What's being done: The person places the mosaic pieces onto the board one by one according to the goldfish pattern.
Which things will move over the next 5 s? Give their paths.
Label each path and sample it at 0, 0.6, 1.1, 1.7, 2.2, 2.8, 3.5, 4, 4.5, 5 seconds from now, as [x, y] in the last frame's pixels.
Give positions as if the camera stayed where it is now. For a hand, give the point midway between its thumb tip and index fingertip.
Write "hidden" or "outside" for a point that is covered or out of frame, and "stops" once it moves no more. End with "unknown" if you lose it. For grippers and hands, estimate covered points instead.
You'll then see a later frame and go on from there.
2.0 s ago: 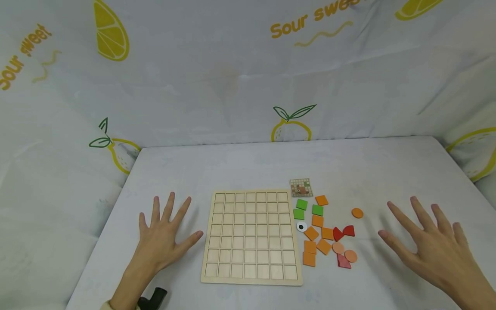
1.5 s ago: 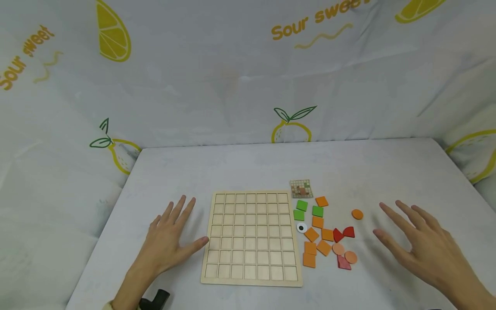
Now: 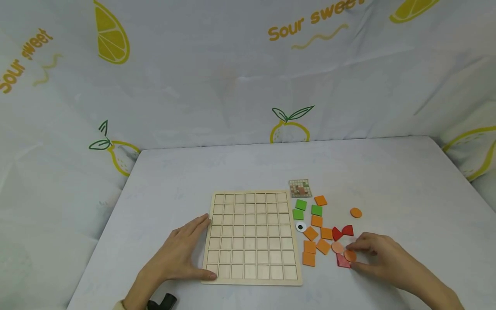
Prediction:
orange round mosaic piece: [350, 256] [350, 253] [335, 244] [312, 240] [282, 241] [230, 246] [212, 243] stops
right hand: [355, 261] [353, 258] [337, 249] [313, 243] [286, 245] [233, 249] [216, 247] stops

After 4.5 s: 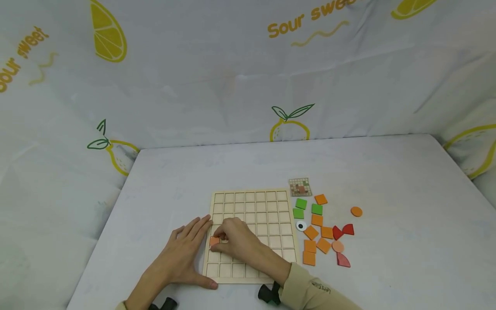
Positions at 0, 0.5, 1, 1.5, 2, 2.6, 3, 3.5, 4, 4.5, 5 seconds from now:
orange round mosaic piece: [338, 246] [338, 246] [338, 246] [338, 246] [338, 246] [338, 246] [338, 246] [338, 246] [336, 247] [336, 248] [328, 239]
right hand: [217, 246] [218, 246] [218, 246] [221, 246] [254, 238] [301, 234] [328, 239] [339, 249] [338, 250] [338, 251] [329, 243]

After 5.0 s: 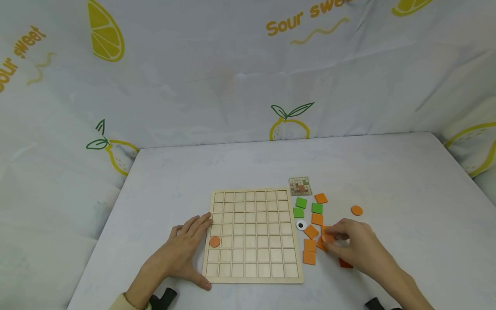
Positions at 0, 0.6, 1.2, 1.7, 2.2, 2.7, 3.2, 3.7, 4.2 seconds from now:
orange round mosaic piece: [328, 239] [303, 225] [268, 211] [238, 207] [216, 211] [215, 216] stops
right hand: [329, 242] [306, 227] [271, 213] [240, 211] [219, 213] [215, 217] [218, 217] stops

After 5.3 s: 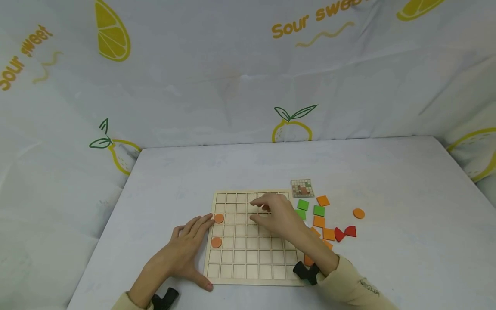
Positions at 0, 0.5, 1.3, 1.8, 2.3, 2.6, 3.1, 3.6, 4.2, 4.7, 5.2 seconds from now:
orange round mosaic piece: [359, 214] [359, 214] [359, 213] [359, 212] [359, 210] [349, 207] [320, 209] [288, 224] [251, 240] [229, 254] [227, 257]
right hand: [256, 213] [303, 202] [347, 207] [361, 213] [359, 214] [349, 210] [322, 212] [288, 228] [250, 244] [226, 258] [226, 261]

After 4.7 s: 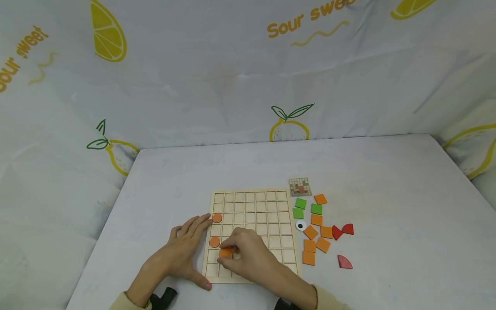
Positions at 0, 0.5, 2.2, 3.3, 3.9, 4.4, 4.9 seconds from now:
right hand: [224, 257] [224, 260] [225, 259] [240, 254] [275, 251] [314, 242] [338, 236]

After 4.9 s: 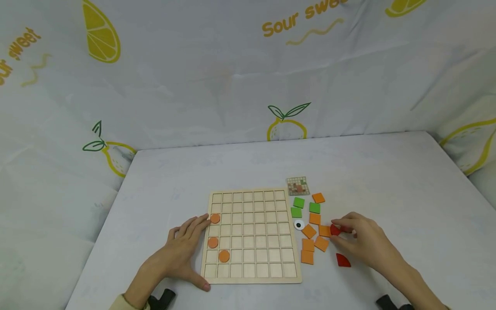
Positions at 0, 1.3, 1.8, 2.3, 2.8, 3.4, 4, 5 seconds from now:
red quarter-circle mosaic piece: [335, 230] [337, 231] [333, 228] [319, 228] [300, 230] [275, 235] [251, 244] [230, 256]
right hand: [336, 235] [341, 236] [336, 234] [320, 233] [302, 234] [278, 241] [255, 248] [232, 260]

